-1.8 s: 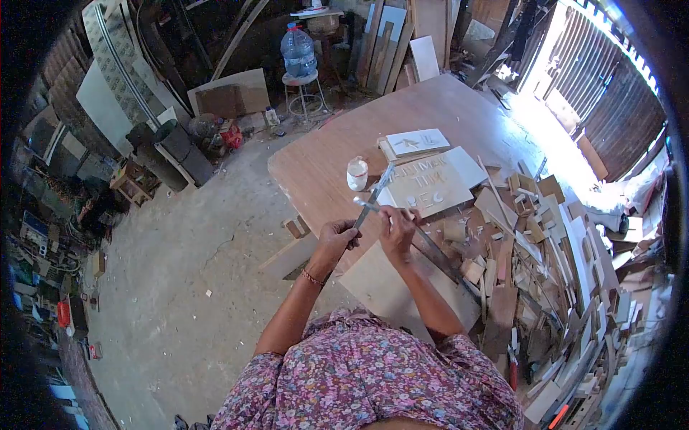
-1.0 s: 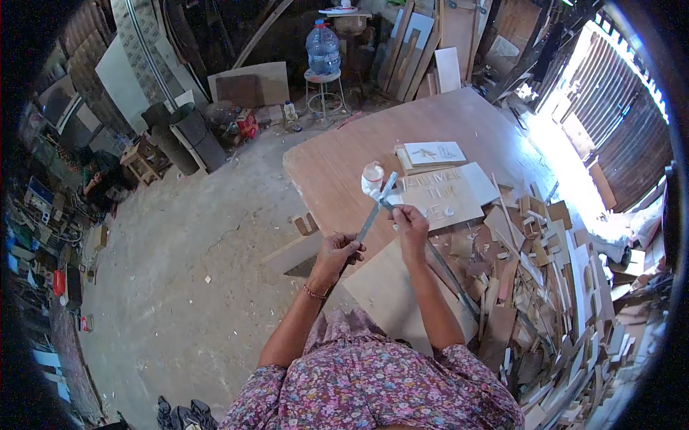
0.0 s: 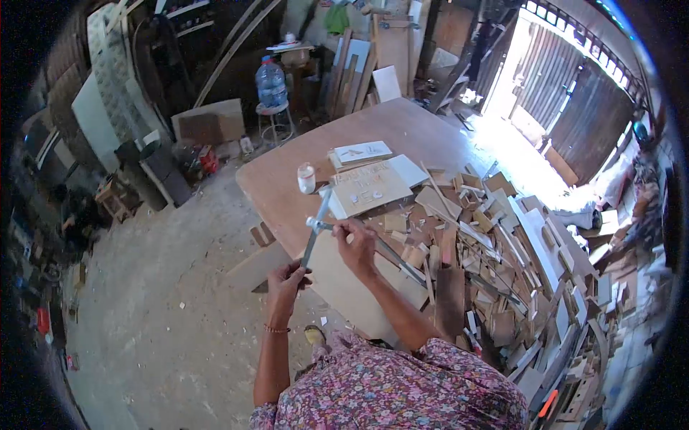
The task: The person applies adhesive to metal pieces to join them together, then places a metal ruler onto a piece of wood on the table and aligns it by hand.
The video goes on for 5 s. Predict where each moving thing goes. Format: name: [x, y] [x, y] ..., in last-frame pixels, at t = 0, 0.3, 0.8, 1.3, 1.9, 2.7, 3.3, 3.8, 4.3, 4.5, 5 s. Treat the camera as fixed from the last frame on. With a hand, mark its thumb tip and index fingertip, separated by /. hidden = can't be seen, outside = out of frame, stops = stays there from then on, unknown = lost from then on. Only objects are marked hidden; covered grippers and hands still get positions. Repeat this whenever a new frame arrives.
long thin metal strip: [307, 256] [318, 276] [313, 282] [307, 288] [305, 290] [304, 292] [303, 293] [305, 293] [301, 293] [303, 295] [297, 296]
small glue brush: [328, 227] [345, 238] [330, 260] [329, 248] [329, 249] [327, 244] [327, 257] [335, 228] [317, 272] stops
left hand: [303, 268]/[306, 261] [317, 285]/[320, 280] [313, 292]/[315, 286] [306, 299]/[309, 291] [306, 300]/[310, 296] [303, 301]/[308, 300] [303, 303]/[308, 300] [304, 302]/[309, 302] [302, 301]/[306, 296] [305, 305]/[308, 297] [298, 306]/[301, 298]
right hand: [339, 227]/[339, 227] [354, 238]/[352, 237] [342, 262]/[341, 260] [340, 249]/[337, 246] [339, 250]/[336, 250] [340, 247]/[339, 245] [337, 263]/[334, 259] [346, 232]/[347, 228] [328, 273]/[330, 270] [330, 273]/[331, 270] [324, 271]/[325, 269]

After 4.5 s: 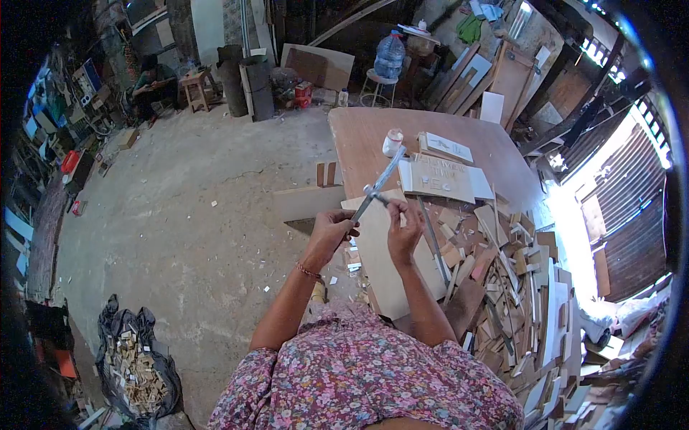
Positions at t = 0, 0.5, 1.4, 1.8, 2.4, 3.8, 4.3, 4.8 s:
long thin metal strip: [357, 214] [351, 213] [362, 223] [350, 217] [342, 216] [356, 214] stops
small glue brush: [383, 200] [382, 197] [410, 172] [388, 185] [371, 194] [378, 195] [389, 193] [375, 200]
right hand: [391, 206]/[393, 205] [387, 202]/[388, 202] [418, 178]/[418, 177] [398, 190]/[399, 191] [382, 204]/[378, 197] [388, 200]/[387, 196] [393, 196]/[391, 195] [379, 209]/[376, 206]

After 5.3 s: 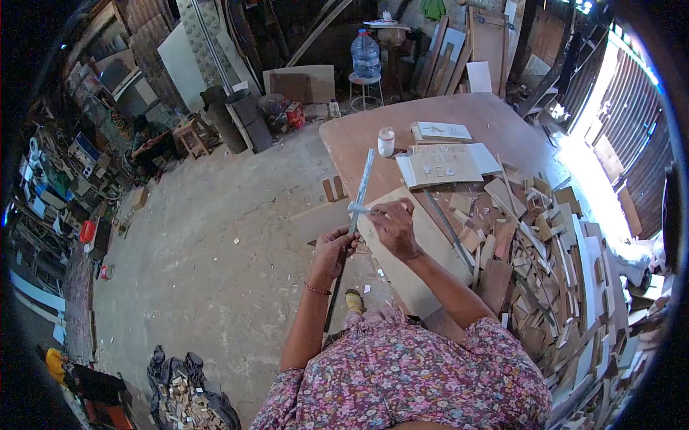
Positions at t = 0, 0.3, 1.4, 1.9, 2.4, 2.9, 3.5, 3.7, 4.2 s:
long thin metal strip: [353, 225] [352, 224] [348, 219] [354, 221] [355, 221] [343, 228] [341, 227] [340, 229] [331, 230]
small glue brush: [368, 212] [380, 192] [358, 209] [394, 154] [379, 177] [355, 212] [366, 203] [356, 210] [360, 210]
left hand: [352, 234]/[355, 230] [351, 234]/[355, 229] [349, 233]/[348, 224] [350, 236]/[354, 229] [346, 236]/[353, 231] [341, 233]/[346, 229] [340, 233]/[342, 225] [340, 233]/[343, 227] [332, 235]/[335, 230]
right hand: [374, 221]/[371, 216] [385, 199]/[382, 195] [368, 209]/[369, 208] [400, 161]/[402, 156] [385, 181]/[388, 180] [360, 213]/[360, 213] [372, 209]/[376, 205] [365, 216]/[366, 209] [371, 218]/[368, 214]

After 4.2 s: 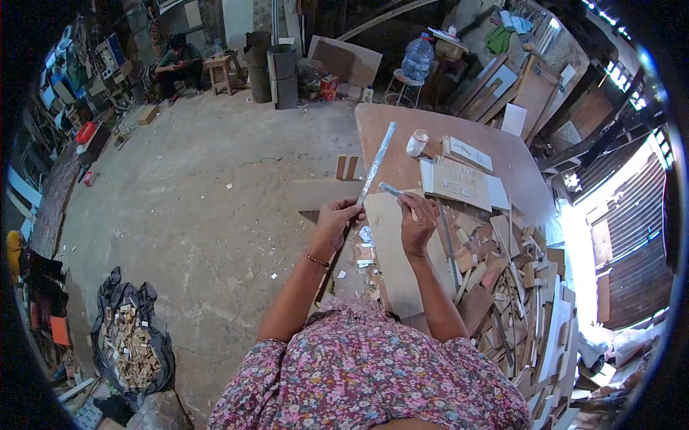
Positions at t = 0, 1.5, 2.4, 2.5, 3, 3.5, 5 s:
long thin metal strip: [360, 201] [367, 191] [387, 140] [389, 137] [407, 134] [410, 137] [398, 126]
small glue brush: [395, 192] [395, 183] [425, 133] [426, 135] [426, 137] hidden [439, 123]
left hand: [360, 206]/[363, 202] [367, 194]/[369, 194] [386, 142]/[386, 142] [388, 139]/[389, 139] [407, 135]/[408, 135] [410, 137]/[411, 137] [395, 130]/[395, 131]
right hand: [402, 203]/[401, 199] [401, 189]/[401, 186] [425, 135]/[428, 135] [425, 136]/[427, 136] [428, 138]/[430, 136] [422, 133]/[422, 137] [444, 129]/[444, 128]

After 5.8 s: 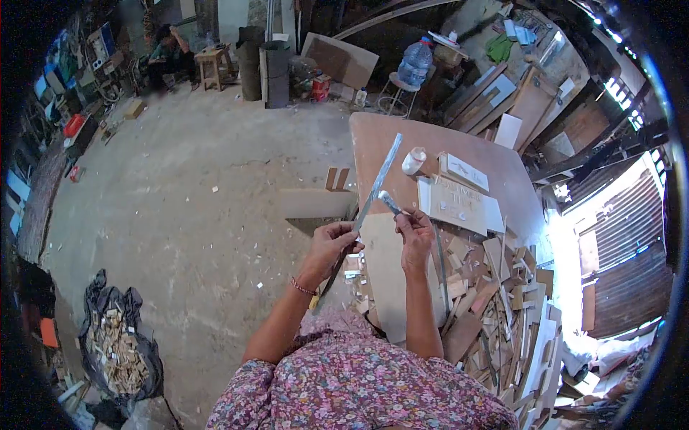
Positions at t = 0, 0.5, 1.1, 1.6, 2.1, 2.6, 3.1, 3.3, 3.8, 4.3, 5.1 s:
long thin metal strip: [358, 220] [376, 256] [386, 258] [375, 262] [375, 262] [371, 258] [372, 254] [365, 248] [367, 257] [370, 256] [362, 261]
small glue brush: [394, 206] [413, 230] [414, 237] [413, 220] [379, 247] [392, 231] [402, 220] [373, 239] [407, 214] [371, 242] [388, 250]
left hand: [355, 234]/[359, 229] [374, 265]/[377, 259] [380, 273]/[384, 267] [366, 270]/[374, 267] [369, 270]/[374, 264] [369, 268]/[371, 260] [368, 266]/[371, 259] [360, 262]/[364, 254] [361, 262]/[367, 258] [364, 268]/[369, 259] [357, 267]/[363, 260]
right hand: [400, 217]/[405, 212] [419, 239]/[421, 230] [426, 247]/[425, 241] [424, 229]/[416, 231] [393, 255]/[389, 251] [404, 240]/[407, 235] [410, 231]/[413, 223] [389, 249]/[390, 242] [417, 223]/[411, 223] [384, 253]/[386, 248] [398, 258]/[401, 254]

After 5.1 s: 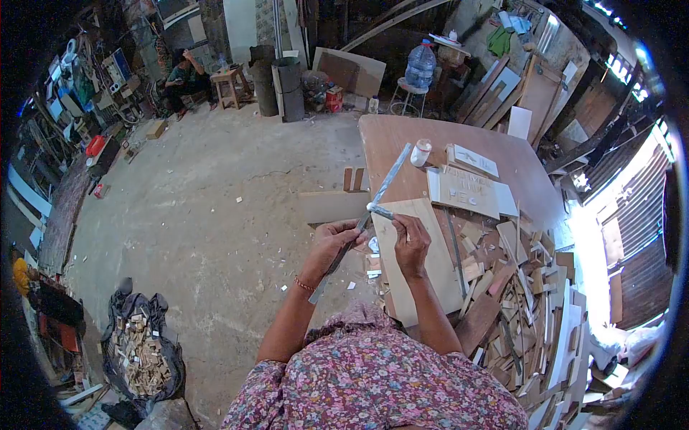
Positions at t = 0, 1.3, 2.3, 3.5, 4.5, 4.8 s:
long thin metal strip: [362, 225] [363, 217] [373, 214] [369, 215] [368, 207] [372, 205]
small glue brush: [385, 214] [389, 207] [404, 186] [394, 191] [381, 212] [387, 207]
right hand: [396, 221]/[398, 217] [400, 217]/[400, 213] [415, 193]/[415, 191] [404, 197]/[403, 196] [393, 220]/[395, 217] [396, 215]/[397, 213]

